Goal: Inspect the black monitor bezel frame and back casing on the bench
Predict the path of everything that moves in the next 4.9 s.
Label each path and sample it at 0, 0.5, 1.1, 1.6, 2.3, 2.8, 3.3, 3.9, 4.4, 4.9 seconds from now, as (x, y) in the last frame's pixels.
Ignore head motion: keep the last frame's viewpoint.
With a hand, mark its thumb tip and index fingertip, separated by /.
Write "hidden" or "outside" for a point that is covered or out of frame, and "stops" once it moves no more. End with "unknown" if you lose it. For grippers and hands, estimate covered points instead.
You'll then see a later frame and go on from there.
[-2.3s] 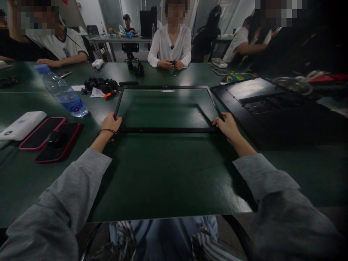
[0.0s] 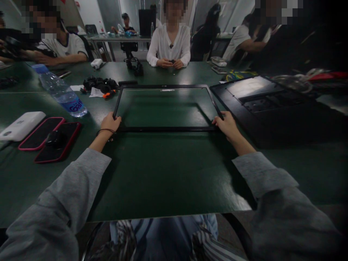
black monitor bezel frame: (167, 107) (167, 107) (167, 107) (167, 107) (168, 99) (166, 102) (163, 111) (165, 117) (163, 121) (159, 94)
black monitor back casing: (274, 109) (274, 109) (274, 109) (274, 109) (274, 109) (274, 109) (274, 109) (274, 109) (280, 108) (247, 114)
left hand: (120, 118)/(119, 116) (120, 118)/(118, 116) (120, 118)/(119, 117) (120, 118)/(119, 116) (115, 110)/(115, 110) (116, 113)/(117, 115) (117, 119)/(117, 121) unknown
right hand: (215, 120)/(216, 113) (215, 120)/(216, 113) (215, 120)/(217, 112) (215, 119)/(217, 113) (220, 113)/(222, 107) (217, 114)/(218, 109) (216, 120)/(213, 114) (238, 131)/(242, 120) (275, 137)/(308, 136) (268, 147)/(287, 134)

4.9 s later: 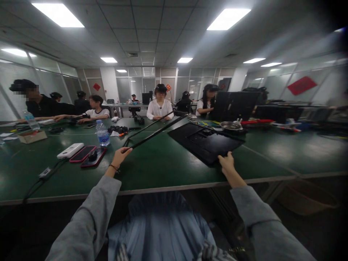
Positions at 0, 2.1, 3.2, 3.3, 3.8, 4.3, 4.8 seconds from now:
black monitor bezel frame: (154, 130) (159, 142) stops
black monitor back casing: (206, 141) (160, 144) stops
right hand: (216, 156)/(225, 149) (188, 142)/(190, 138) stops

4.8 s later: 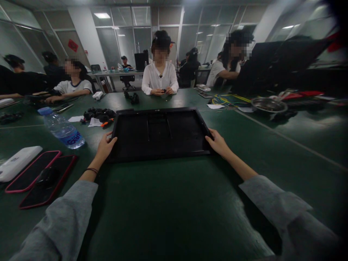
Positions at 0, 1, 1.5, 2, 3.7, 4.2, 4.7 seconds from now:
left hand: (117, 138)/(113, 132) (117, 138)/(114, 131) (115, 136)/(112, 130) (117, 137)/(114, 131) (98, 147)/(97, 145) (115, 146)/(111, 143) (112, 144)/(111, 140)

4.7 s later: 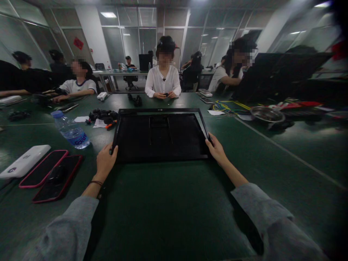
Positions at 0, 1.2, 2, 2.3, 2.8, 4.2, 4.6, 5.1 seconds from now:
left hand: (116, 147)/(115, 143) (117, 147)/(115, 142) (119, 147)/(115, 143) (118, 144)/(116, 144) (117, 144)/(116, 148) (116, 145)/(111, 157) (115, 146)/(108, 156) (113, 145)/(106, 155)
right hand: (206, 140)/(207, 132) (204, 143)/(206, 137) (203, 143)/(205, 134) (205, 142)/(205, 134) (205, 143)/(205, 135) (212, 143)/(218, 149) (211, 142)/(218, 150) (214, 141)/(219, 149)

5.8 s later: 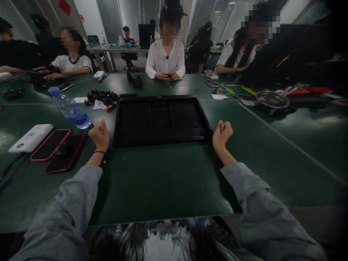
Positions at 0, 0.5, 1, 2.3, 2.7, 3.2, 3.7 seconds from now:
left hand: (103, 121)/(100, 133) (103, 121)/(100, 132) (103, 122)/(101, 132) (104, 122)/(102, 132) (109, 123)/(105, 132) (119, 124)/(115, 121) (119, 126)/(119, 121)
right hand: (221, 121)/(222, 130) (223, 122)/(223, 130) (223, 122)/(223, 129) (218, 123)/(220, 129) (214, 123)/(217, 128) (203, 125)/(205, 120) (201, 126)/(206, 117)

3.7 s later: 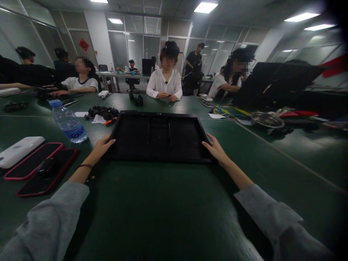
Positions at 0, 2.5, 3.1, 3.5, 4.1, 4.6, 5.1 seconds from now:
black monitor bezel frame: (160, 136) (244, 108) (170, 127) (166, 123) stops
black monitor back casing: (160, 138) (258, 143) stops
left hand: (116, 140)/(117, 135) (119, 142)/(121, 142) (121, 141)/(114, 131) (116, 134)/(113, 145) (116, 134)/(115, 144) stops
right hand: (203, 143)/(206, 134) (262, 143)/(298, 129) (231, 140)/(245, 128) unknown

